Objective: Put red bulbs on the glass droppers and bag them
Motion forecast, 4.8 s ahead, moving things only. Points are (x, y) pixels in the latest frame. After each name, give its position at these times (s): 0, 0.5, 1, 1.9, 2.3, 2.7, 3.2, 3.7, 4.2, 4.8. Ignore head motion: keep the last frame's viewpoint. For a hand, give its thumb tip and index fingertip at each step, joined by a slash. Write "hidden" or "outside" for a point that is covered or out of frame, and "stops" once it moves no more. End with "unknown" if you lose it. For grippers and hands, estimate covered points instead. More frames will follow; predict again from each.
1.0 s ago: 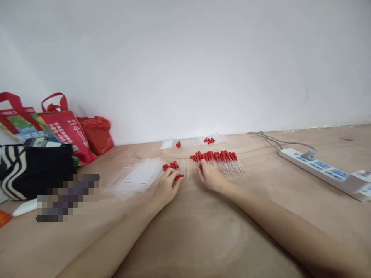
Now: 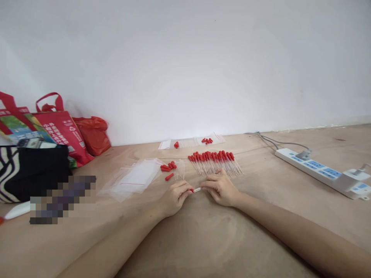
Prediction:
red rubber bulb: (169, 177) (169, 177) (169, 177) (167, 171) (169, 173) (169, 173) (187, 185) (189, 184) (191, 188) (190, 189)
glass dropper tube: hidden hidden hidden hidden (182, 170) (185, 173) (204, 177) (201, 182) (200, 186) (198, 187)
left hand: (191, 191)/(194, 194) (194, 194)/(194, 197) (190, 188)/(191, 186) (168, 173)/(171, 170) (170, 174)/(172, 173) (171, 174)/(172, 174) (191, 186)/(192, 185) (191, 186)/(193, 185) (193, 189)/(193, 193) (194, 189)/(194, 192)
right hand: (206, 188)/(199, 189) (203, 191)/(201, 194) (200, 190)/(199, 192) (183, 169)/(189, 171) (182, 170)/(185, 172) (184, 171)/(187, 173) (211, 179)/(209, 180) (207, 185)/(205, 186) (207, 186)/(204, 188) (202, 186)/(201, 191)

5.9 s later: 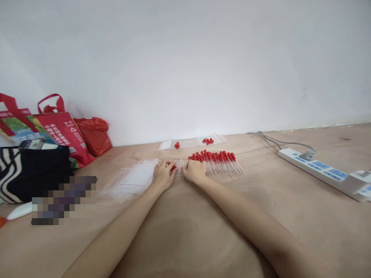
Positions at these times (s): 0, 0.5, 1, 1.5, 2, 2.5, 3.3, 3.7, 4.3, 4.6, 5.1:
red rubber bulb: (173, 167) (172, 167) (178, 176) (187, 180) (187, 185) (189, 188) (189, 193) (195, 165) (202, 159) hidden hidden
glass dropper tube: hidden (179, 170) (199, 181) (201, 180) (198, 185) (199, 188) (198, 192) (206, 171) hidden hidden hidden
left hand: (176, 168)/(176, 164) (172, 166)/(175, 166) (181, 176)/(180, 175) (186, 182)/(190, 182) (189, 186)/(192, 187) (191, 189)/(193, 190) (193, 193)/(198, 181) (181, 178)/(180, 170) (171, 167)/(169, 165) (172, 164)/(172, 164) (170, 164)/(171, 159)
right hand: (184, 166)/(188, 168) (181, 171)/(182, 169) (205, 184)/(206, 182) (211, 182)/(208, 184) (206, 185)/(205, 188) (206, 187)/(205, 191) (202, 189)/(204, 198) (208, 173)/(209, 177) (202, 162)/(204, 164) (181, 164)/(184, 166) (181, 167)/(183, 168)

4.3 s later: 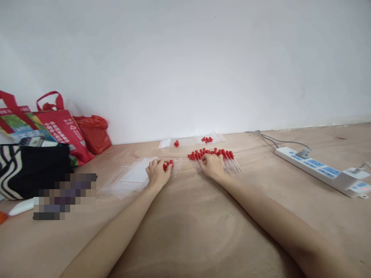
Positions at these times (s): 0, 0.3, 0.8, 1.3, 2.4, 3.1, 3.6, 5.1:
red rubber bulb: (170, 162) (169, 162) (168, 160) (179, 180) (188, 185) (187, 192) (188, 185) hidden
glass dropper tube: hidden hidden hidden (204, 175) (198, 186) (198, 189) (198, 186) hidden
left hand: (171, 165)/(169, 163) (172, 162)/(172, 162) (170, 162)/(170, 157) (183, 180)/(181, 179) (190, 187)/(194, 186) (193, 192)/(194, 193) (190, 187)/(193, 182) (171, 164)/(171, 163)
right hand: (201, 160)/(203, 162) (180, 162)/(183, 164) (181, 165)/(183, 166) (208, 178)/(206, 180) (205, 187)/(201, 189) (204, 189)/(204, 193) (202, 186)/(204, 190) (188, 169)/(189, 170)

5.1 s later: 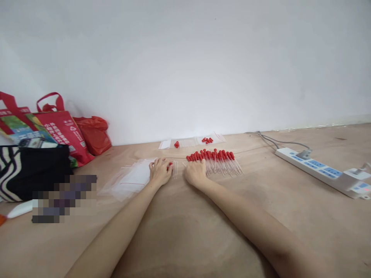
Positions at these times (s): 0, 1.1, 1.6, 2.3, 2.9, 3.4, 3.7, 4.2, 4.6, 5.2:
red rubber bulb: (170, 164) (186, 181) (189, 188) (188, 193) (207, 155) hidden hidden hidden hidden hidden
glass dropper tube: hidden (200, 181) (199, 188) (199, 191) hidden hidden hidden hidden hidden hidden
red rubber bulb: hidden (165, 172) (165, 172) (165, 172) (165, 172) (165, 171) (164, 173) (164, 172) (180, 179) (185, 183)
glass dropper tube: hidden (177, 168) (177, 168) (177, 168) (177, 168) (177, 168) (176, 170) (188, 172) (200, 173) (197, 184)
glass dropper tube: hidden (175, 168) (175, 168) (175, 168) (175, 168) (175, 168) (174, 170) (182, 173) (194, 177) (194, 177)
left hand: (171, 165)/(171, 163) (188, 183)/(189, 178) (191, 189)/(194, 192) (194, 193)/(195, 194) (163, 170)/(164, 166) (166, 173)/(168, 169) (164, 173)/(165, 172) (165, 173)/(167, 169) (179, 180)/(184, 176) (187, 184)/(189, 184)
right hand: (189, 170)/(190, 171) (208, 185)/(202, 185) (207, 188)/(203, 190) (201, 190)/(203, 198) (205, 158)/(205, 158) (192, 161)/(194, 163) (177, 166)/(181, 163) (180, 172)/(181, 171) (203, 177)/(200, 176) (204, 187)/(201, 187)

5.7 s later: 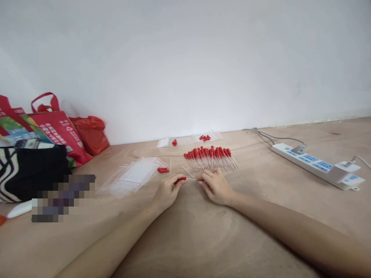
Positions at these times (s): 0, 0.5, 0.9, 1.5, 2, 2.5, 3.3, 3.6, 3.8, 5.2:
red rubber bulb: (181, 179) (183, 182) (185, 187) (185, 188) (221, 151) hidden hidden hidden hidden hidden
red rubber bulb: (163, 169) (163, 169) (163, 169) (163, 169) hidden hidden (167, 166) (178, 165) (180, 166) (187, 186)
glass dropper tube: (188, 172) (188, 172) (188, 172) (188, 172) (188, 172) (188, 172) (192, 181) (202, 177) (202, 177) (196, 186)
red rubber bulb: (161, 171) (161, 171) (161, 171) (161, 171) hidden hidden (170, 169) (182, 168) stops
glass dropper tube: (170, 164) (170, 164) (170, 164) (170, 164) (170, 164) (170, 164) (173, 164) (179, 161) stops
left hand: (184, 180)/(187, 180) (186, 183)/(187, 184) (188, 188)/(189, 191) (189, 188)/(189, 191) (175, 178)/(175, 174) (170, 173)/(169, 173) (172, 170)/(172, 169) (181, 169)/(182, 169) (180, 166)/(181, 169) (188, 187)/(191, 191)
right hand: (202, 182)/(198, 183) (202, 183)/(198, 184) (202, 185)/(199, 187) (196, 186)/(197, 191) (220, 153)/(219, 153) (203, 160)/(203, 160) (199, 184)/(196, 182) (208, 181)/(205, 179) (208, 180)/(205, 180) (207, 184)/(196, 186)

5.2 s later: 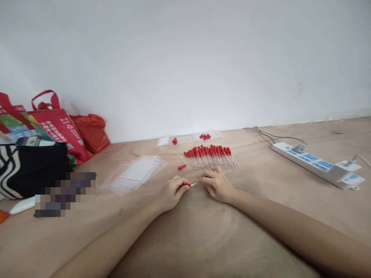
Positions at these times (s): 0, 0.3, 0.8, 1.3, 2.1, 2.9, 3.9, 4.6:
red rubber bulb: (187, 185) (185, 186) (185, 190) (188, 180) (197, 153) hidden hidden hidden
red rubber bulb: (182, 167) (182, 167) (182, 167) (182, 167) (177, 170) (172, 175) (189, 182) (188, 186)
glass dropper tube: (181, 159) (181, 159) (181, 159) (181, 159) (181, 159) (196, 169) (198, 181) (197, 184)
left hand: (188, 185)/(191, 189) (188, 186)/(190, 189) (191, 189)/(191, 191) (185, 181)/(187, 178) (177, 171)/(177, 172) (173, 178)/(175, 176) (191, 183)/(193, 185) (193, 187)/(193, 188)
right hand: (207, 183)/(196, 184) (206, 184)/(199, 186) (199, 187)/(198, 191) (201, 181)/(201, 184) (196, 154)/(196, 155) (200, 169)/(201, 171) (206, 181)/(201, 182) (202, 183)/(204, 189)

